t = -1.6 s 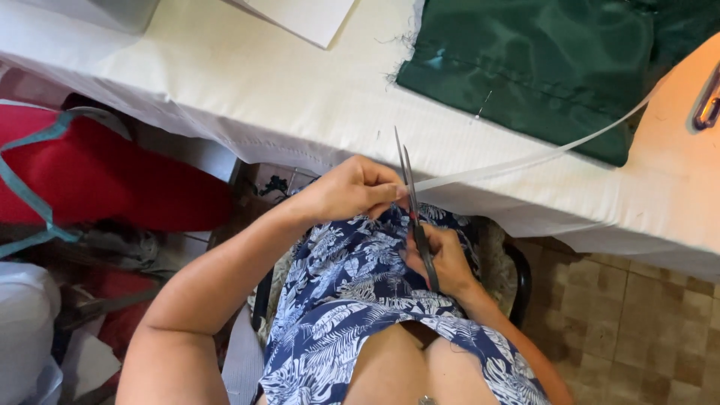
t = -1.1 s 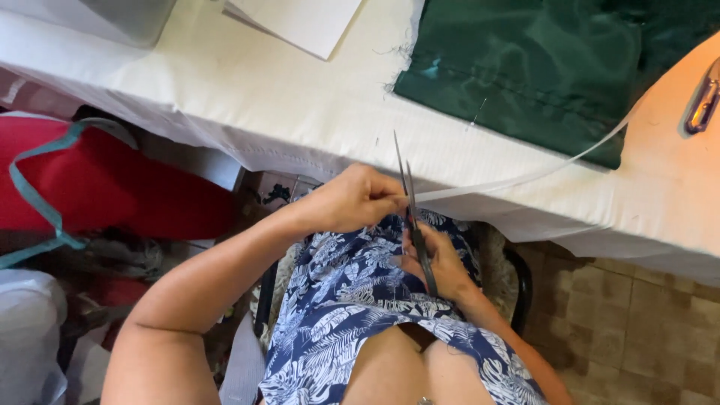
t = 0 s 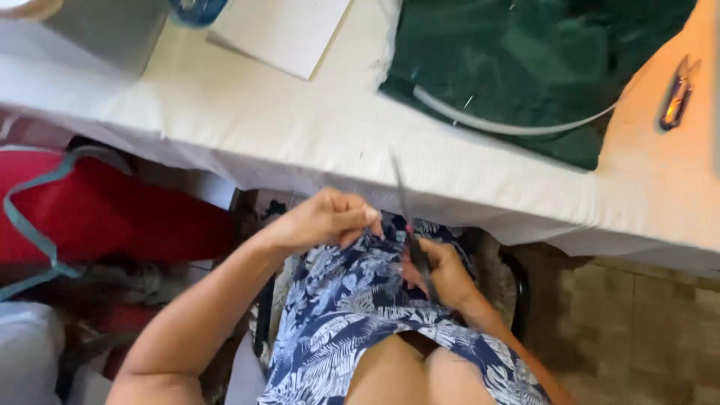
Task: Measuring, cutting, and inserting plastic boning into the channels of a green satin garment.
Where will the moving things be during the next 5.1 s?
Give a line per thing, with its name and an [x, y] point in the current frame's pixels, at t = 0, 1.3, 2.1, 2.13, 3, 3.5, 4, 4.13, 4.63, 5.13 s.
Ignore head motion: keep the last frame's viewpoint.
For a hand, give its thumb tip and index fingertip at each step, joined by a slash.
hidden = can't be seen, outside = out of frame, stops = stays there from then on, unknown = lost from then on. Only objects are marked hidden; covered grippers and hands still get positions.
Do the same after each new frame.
large scissors with black and red handles: [411, 233] [517, 175] [522, 191] [523, 191] outside outside stops
short piece of translucent plastic boning: [372, 214] [396, 217] [407, 213] [408, 211] [408, 147] [357, 121] [333, 133] [327, 135] [324, 100] [339, 111]
left hand: [369, 213]/[374, 234] [422, 227]/[424, 203] [423, 219]/[429, 225] [424, 219]/[430, 223] [421, 124]/[447, 141] [357, 114]/[374, 123] [316, 165]/[325, 169] [323, 130]/[348, 142] [322, 83]/[341, 75] [337, 98]/[352, 78]
right hand: [395, 270]/[403, 267] [447, 221]/[446, 214] [467, 232]/[453, 228] [471, 231]/[453, 227] [689, 205]/[683, 191] outside outside outside outside unknown

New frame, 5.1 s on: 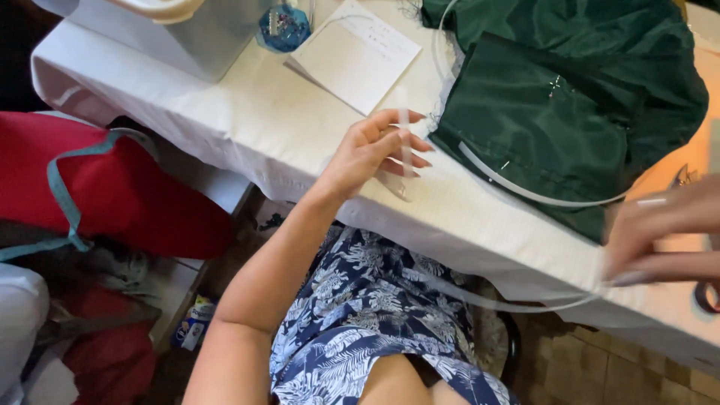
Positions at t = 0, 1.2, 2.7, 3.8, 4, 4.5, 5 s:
short piece of translucent plastic boning: [405, 146] [427, 162] [395, 133] [374, 121] [379, 124] [433, 149] [448, 146]
narrow strip of translucent plastic boning: hidden [435, 128] [404, 165] [402, 149] [422, 124] [488, 65] [491, 61]
left hand: [407, 135]/[421, 121] [435, 164]/[444, 159] [397, 116]/[406, 115] [373, 103]/[384, 94] [383, 115]/[393, 102] [440, 158]/[447, 148] [454, 155]/[463, 145]

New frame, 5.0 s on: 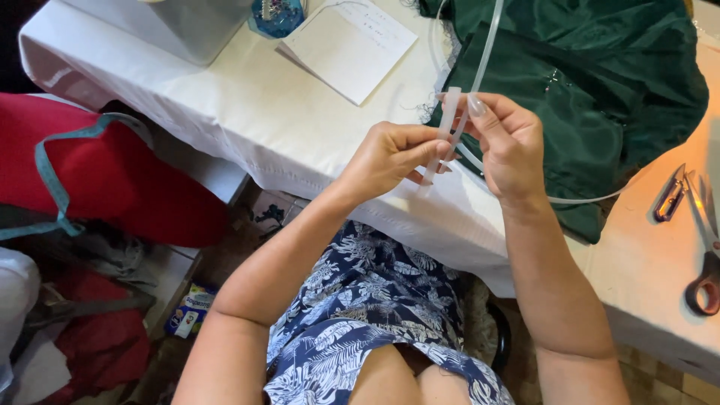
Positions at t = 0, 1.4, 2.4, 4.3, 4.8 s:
short piece of translucent plastic boning: [442, 135] [446, 156] [416, 150] [423, 126] [364, 162]
narrow strip of translucent plastic boning: [488, 47] [476, 60] [645, 73] hidden hidden
left hand: [448, 144]/[458, 135] [455, 151]/[463, 156] [424, 141]/[433, 135] [431, 143]/[439, 126] [357, 155]/[354, 154]
right hand: [476, 102]/[460, 97] [469, 103]/[452, 101] [621, 112]/[615, 110] unknown

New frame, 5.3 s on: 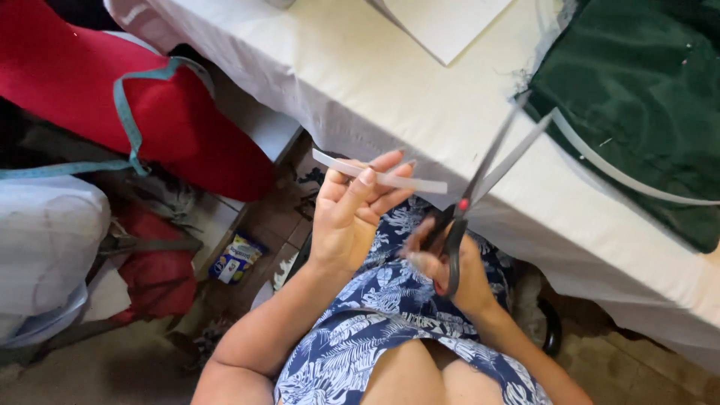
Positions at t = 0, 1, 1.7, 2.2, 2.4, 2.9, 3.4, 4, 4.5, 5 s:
large scissors with black and red handles: [464, 206] [505, 199] [456, 207] [438, 219] [419, 227] [415, 231] [426, 227] outside outside outside
short piece of translucent plastic boning: [380, 177] [378, 227] [406, 239] [409, 199] [406, 202] [401, 207] [409, 202] [686, 150] [709, 187] [694, 190]
left hand: [371, 173]/[365, 169] [342, 219]/[356, 216] [397, 241]/[387, 251] [402, 201]/[407, 211] [401, 203]/[407, 207] [393, 207]/[401, 220] [399, 208]/[414, 210] [676, 148]/[676, 148] [710, 180]/[705, 189] [688, 189]/[690, 183]
right hand: [406, 260]/[410, 239] [432, 236]/[429, 238] [412, 240]/[410, 239] [408, 266]/[407, 253] [403, 279]/[404, 264] [405, 286]/[401, 267] [408, 282]/[408, 264] outside outside outside

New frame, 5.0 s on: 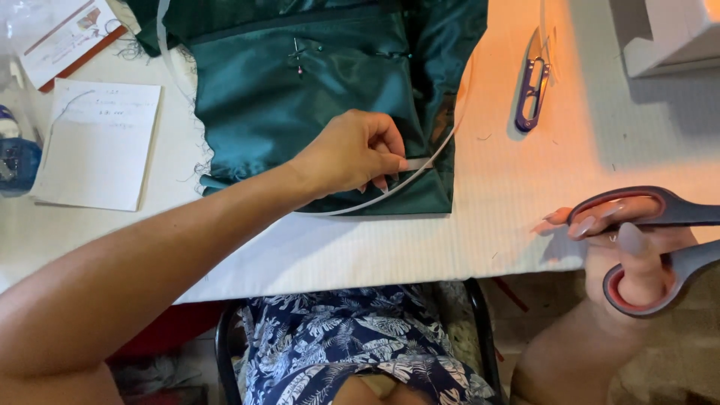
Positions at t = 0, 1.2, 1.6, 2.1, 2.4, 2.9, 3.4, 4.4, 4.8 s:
large scissors with black and red handles: [681, 233] [615, 236] [609, 231] [556, 192] [431, 39] [407, 64] [370, 98] [330, 119] [337, 111]
short piece of translucent plastic boning: [409, 164] [371, 171] [382, 168] [383, 171] [371, 177] [377, 173] [357, 167] [343, 172] [351, 165]
left hand: [407, 164]/[398, 163] [398, 182]/[372, 140] [402, 182]/[390, 120] [410, 182]/[384, 146] [400, 177]/[371, 170] [393, 167]/[376, 183] [319, 154]/[334, 161] [311, 216]/[292, 208] [345, 174]/[337, 163]
right hand: [620, 229]/[585, 234] [637, 247]/[611, 212] [619, 253]/[601, 213] [552, 205]/[535, 207] [403, 129]/[410, 142] [406, 158]/[410, 161] [373, 168]/[398, 138] [350, 182]/[387, 149] [373, 166]/[375, 126]

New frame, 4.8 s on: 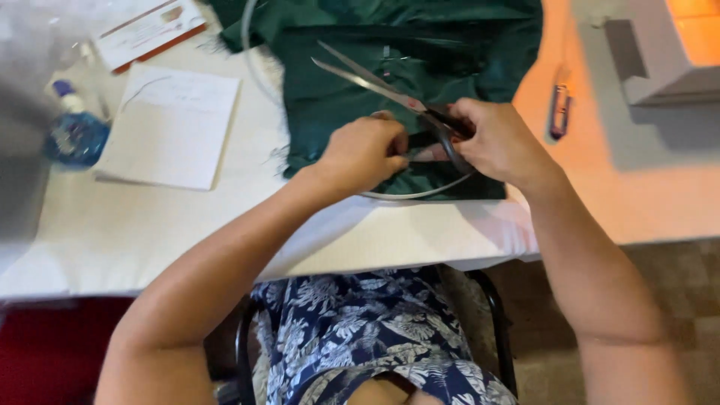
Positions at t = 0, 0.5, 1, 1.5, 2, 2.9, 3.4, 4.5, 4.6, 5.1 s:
large scissors with black and red handles: [414, 105] [631, 122] [619, 161] [619, 169] stops
short piece of translucent plastic boning: [414, 154] [443, 161] [430, 152] [420, 298] [397, 301] [382, 334] [379, 290] [380, 357] [382, 360] [399, 360]
left hand: [406, 162]/[399, 153] [418, 168]/[406, 164] [372, 153]/[385, 161] [388, 332]/[385, 320] [372, 331]/[379, 329] [384, 353]/[371, 394] [325, 295]/[323, 282] [397, 375]/[359, 372] [400, 375]/[360, 378] [381, 376]/[365, 384]
right hand: [437, 154]/[438, 122] [614, 182]/[624, 165] [639, 215]/[674, 184] [442, 320]/[437, 322] [383, 283]/[367, 243] [379, 337]/[362, 305] [402, 311]/[395, 251] [407, 382]/[411, 382] [419, 395]/[417, 388] [422, 335]/[424, 340]

